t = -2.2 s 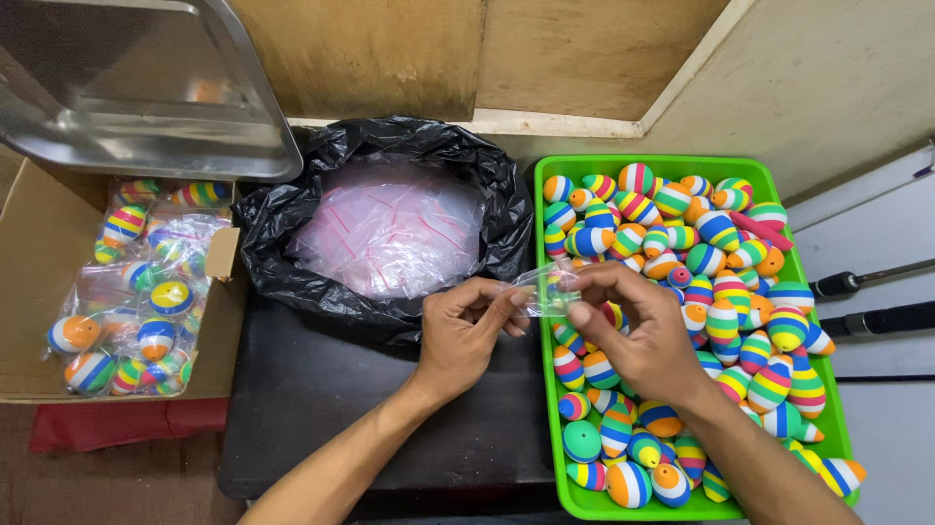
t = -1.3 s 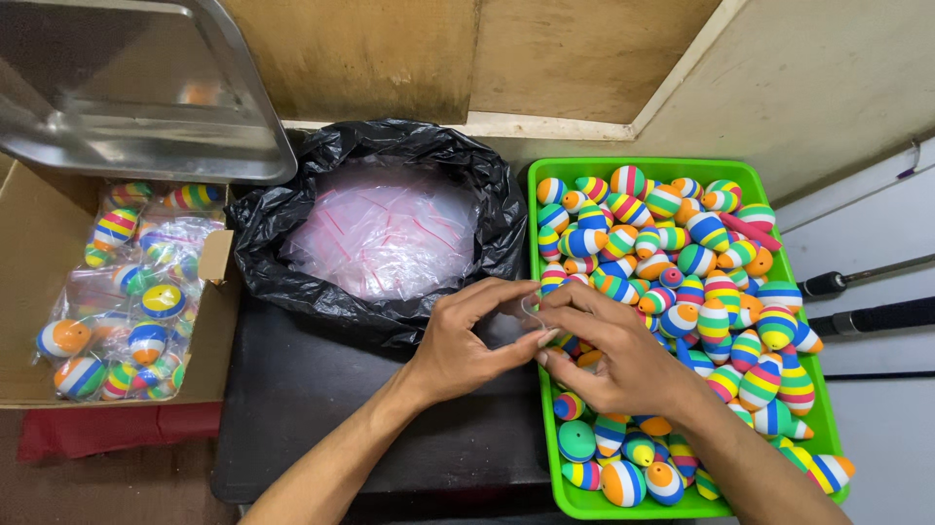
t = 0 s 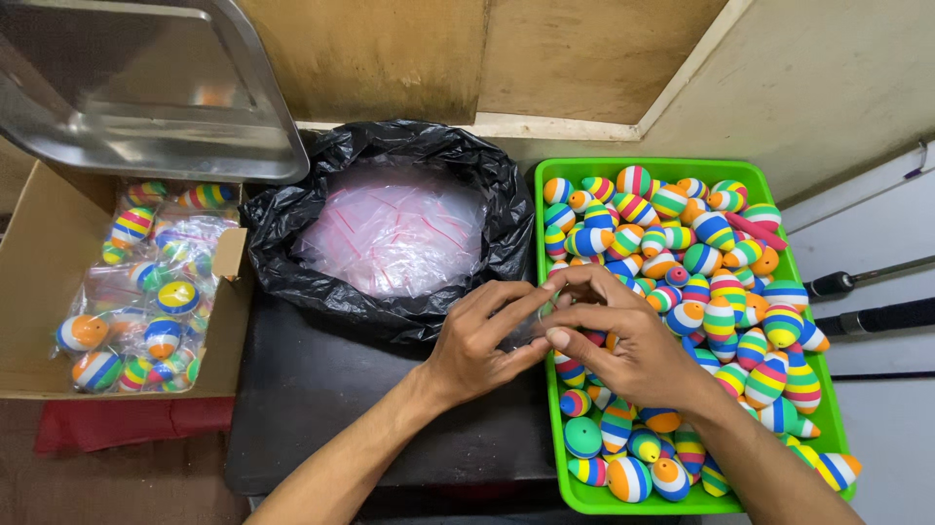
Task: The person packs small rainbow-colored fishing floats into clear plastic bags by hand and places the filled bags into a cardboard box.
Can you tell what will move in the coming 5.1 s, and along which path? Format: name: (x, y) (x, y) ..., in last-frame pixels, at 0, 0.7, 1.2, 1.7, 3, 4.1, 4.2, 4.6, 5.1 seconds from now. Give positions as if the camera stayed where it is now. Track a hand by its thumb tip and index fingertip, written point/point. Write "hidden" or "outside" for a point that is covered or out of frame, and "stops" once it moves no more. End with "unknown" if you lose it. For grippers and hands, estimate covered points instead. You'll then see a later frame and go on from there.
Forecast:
small clear zip bag: (529, 321) (532, 310) (531, 298) (527, 298) (525, 347) (529, 340) (530, 337) (521, 342) (529, 316)
orange-tipped blue striped float: (589, 241) (589, 241) (589, 241) (591, 242) (557, 312) (535, 323) (529, 327) (512, 352) (518, 317)
left hand: (553, 331)/(555, 289) (555, 322)/(539, 276) (551, 310)/(539, 266) (551, 316)/(539, 262) (534, 330)/(564, 348) (531, 325)/(562, 331) (529, 323)/(564, 328) (519, 316)/(539, 340) (553, 330)/(552, 298)
right hand: (552, 329)/(537, 332) outside/(888, 241) (860, 296)/(810, 284) (616, 249)/(608, 223) (587, 321)/(571, 280) (558, 319)/(554, 290) (558, 317)/(550, 295) (530, 350)/(524, 322) (559, 307)/(544, 300)

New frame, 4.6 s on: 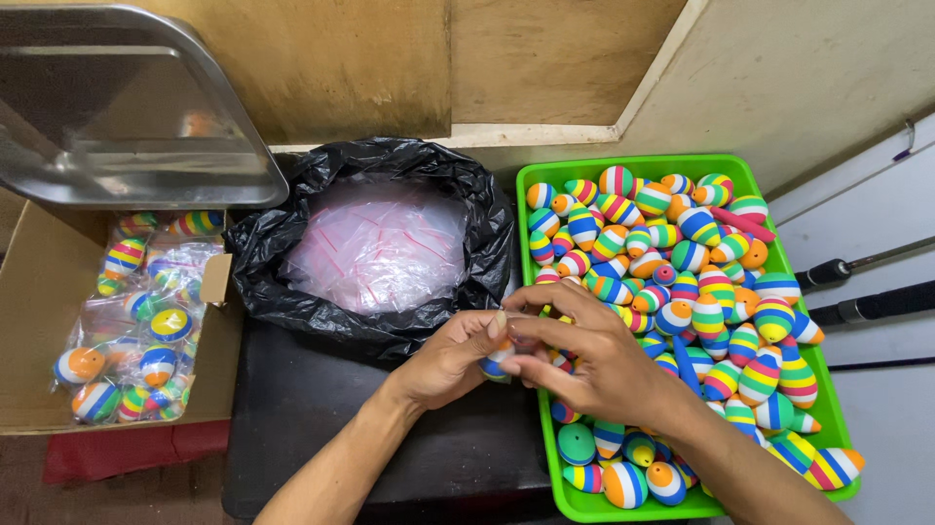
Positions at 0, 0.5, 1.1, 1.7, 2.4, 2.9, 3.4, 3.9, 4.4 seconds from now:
small clear zip bag: (501, 350) (506, 324) (508, 320) (518, 316) (518, 315) (521, 317) (519, 325) (516, 318) (521, 307)
orange-tipped blue striped float: (500, 359) (503, 324) (503, 323) (515, 325) (516, 320) (521, 322) (519, 330) (512, 324) (510, 313)
left hand: (502, 323)/(524, 345) (532, 336)/(532, 304) (527, 333)/(521, 311) (512, 312)/(510, 307) (507, 304)/(512, 298) (509, 307)/(513, 302) (512, 311)/(517, 310) (499, 303)/(506, 306) (518, 318)/(512, 284)
right hand: (505, 358)/(499, 330) (533, 313)/(518, 307) (541, 315)/(527, 302) (547, 309)/(539, 280) (544, 299)/(532, 298) (538, 303)/(532, 304) (529, 309)/(526, 312) (543, 306)/(536, 310) (549, 295)/(541, 281)

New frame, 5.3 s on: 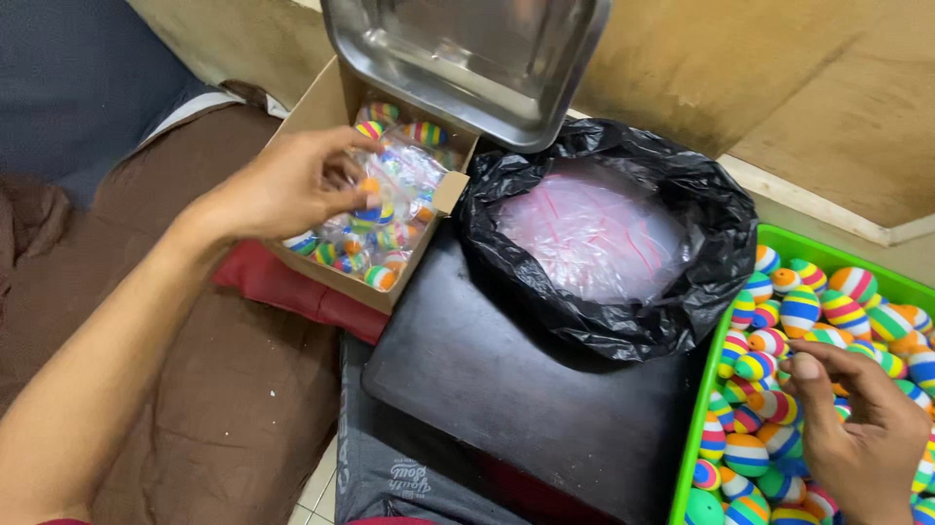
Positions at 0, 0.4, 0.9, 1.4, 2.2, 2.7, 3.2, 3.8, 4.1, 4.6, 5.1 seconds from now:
small clear zip bag: (361, 190) (365, 216) (370, 242) (373, 264) stops
orange-tipped blue striped float: (367, 197) (369, 221) (371, 246) (373, 267) stops
clear zip bag: hidden hidden hidden hidden hidden (785, 326) (789, 344) (770, 352) (768, 340) (772, 349) (767, 364)
left hand: (374, 203)/(386, 156) (382, 259)/(382, 222) (369, 256)/(362, 263) (435, 202)/(397, 209) (554, 234)/(570, 216) (732, 349)/(757, 304) (737, 348)/(736, 324) (717, 341)/(710, 348) (719, 333)/(714, 341) (715, 337)/(714, 339) (720, 347)/(722, 344)
right hand: (805, 356)/(802, 347) (775, 355)/(770, 352) (767, 360)/(758, 359) (769, 361)/(758, 358) (773, 367)/(758, 358) (797, 394)/(840, 319) (865, 359)/(867, 344) (901, 363)/(828, 359) (837, 366)/(831, 356) (823, 381)/(839, 374) (821, 393)/(799, 349)

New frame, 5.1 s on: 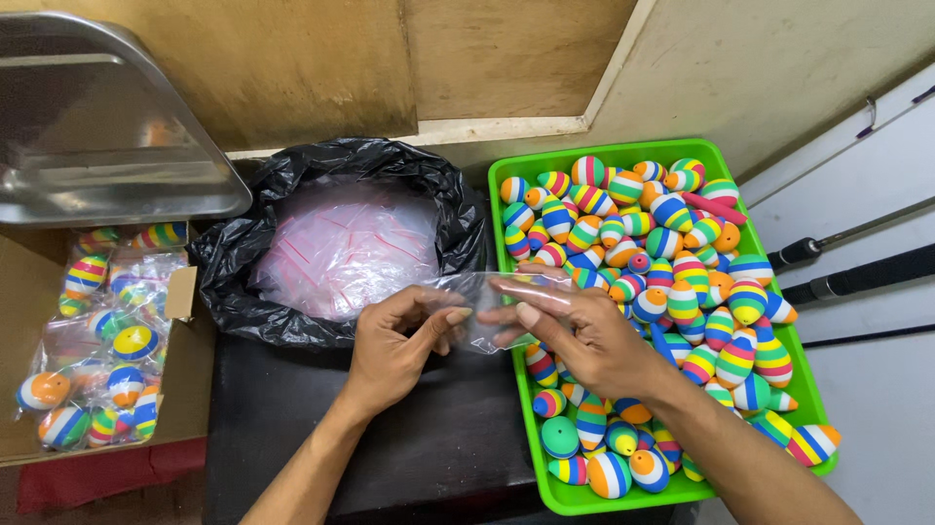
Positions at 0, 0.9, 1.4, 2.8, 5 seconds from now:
clear zip bag: (489, 308) (495, 345) (484, 351) (447, 319) (445, 312)
orange-tipped green striped float: (625, 187) (625, 187) (625, 187) (509, 273) (431, 326)
left hand: (459, 310)/(464, 305) (512, 360)/(485, 311) (502, 358)/(483, 317) (484, 345)/(448, 285) (481, 334)/(438, 276)
right hand: (523, 314)/(490, 287) (488, 385)/(453, 372) (472, 412)/(452, 371) (505, 307)/(506, 246) (531, 503)/(509, 517)

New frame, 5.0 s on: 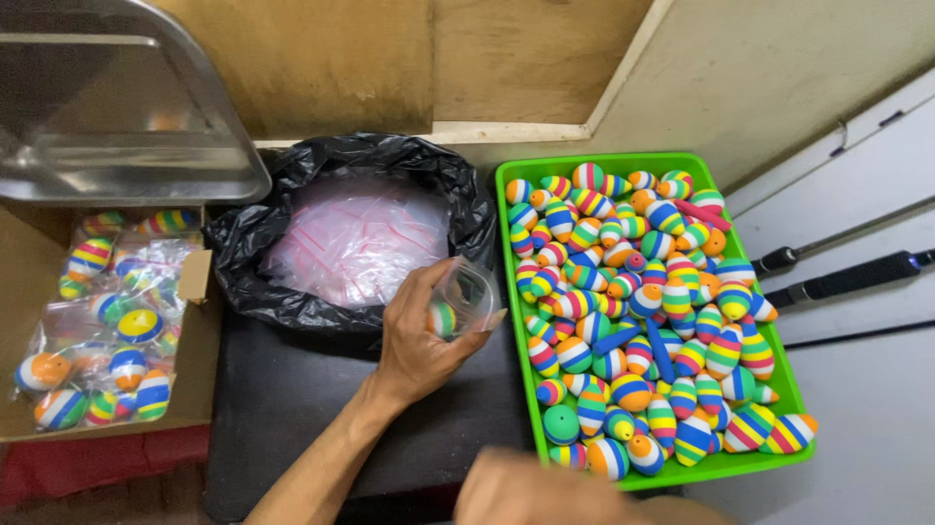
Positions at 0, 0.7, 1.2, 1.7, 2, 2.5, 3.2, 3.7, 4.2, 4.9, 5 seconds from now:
clear zip bag: (463, 300) (486, 307) (496, 307) (507, 332) (502, 304) (502, 303) (495, 313) (494, 319) (495, 319) (502, 331) (502, 330)
orange-tipped green striped float: (443, 318) (484, 328) (483, 340) (496, 354) (490, 335) stops
left hand: (496, 322)/(458, 267) (497, 340)/(478, 273) (493, 323)/(490, 297) (512, 344)/(519, 317) (500, 325)/(504, 303) (505, 331)/(505, 303) (483, 305)/(482, 284) (476, 295)/(479, 286) (475, 296)/(482, 291) (495, 313)/(509, 305) (491, 310)/(506, 307)
right hand: (544, 479)/(523, 491) (523, 302)/(513, 298) (544, 283)/(533, 289) (535, 300)/(509, 292) (544, 285)/(533, 259) (548, 281)/(548, 249) (536, 302)/(531, 268) (535, 301)/(529, 267) (541, 303)/(535, 274) (505, 316)/(502, 317) (507, 315)/(504, 318)

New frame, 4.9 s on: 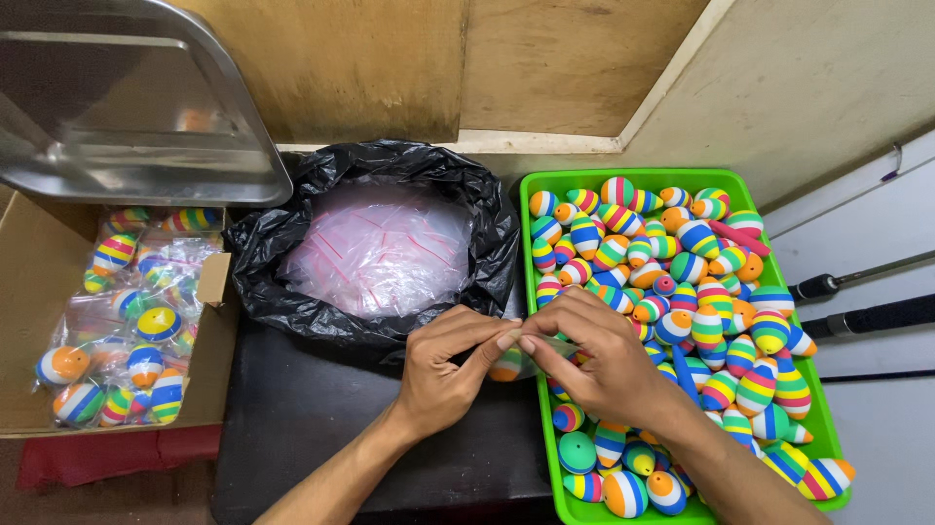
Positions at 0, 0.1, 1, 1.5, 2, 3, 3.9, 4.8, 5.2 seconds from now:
clear zip bag: (517, 353) (517, 352) (520, 323) (518, 312) (519, 312) (56, 282) hidden (57, 307) (57, 307)
orange-tipped green striped float: (505, 363) (505, 361) (509, 348) (501, 346) (503, 348) (62, 315) hidden (58, 316) (58, 316)
left hand: (511, 333)/(526, 326) (507, 330)/(523, 328) (532, 393)/(521, 298) (528, 378)/(522, 309) (535, 377)/(523, 319) (106, 304)/(53, 289) (166, 300)/(128, 258) (334, 269)/(333, 261) (329, 266)/(347, 258)
right hand: (521, 337)/(517, 337) (523, 336)/(520, 338) (572, 310)/(567, 317) (582, 301)/(573, 304) (584, 287)/(571, 264) (561, 294)/(560, 266) (565, 302)/(550, 273) (558, 312)/(542, 282) (554, 318)/(535, 288)

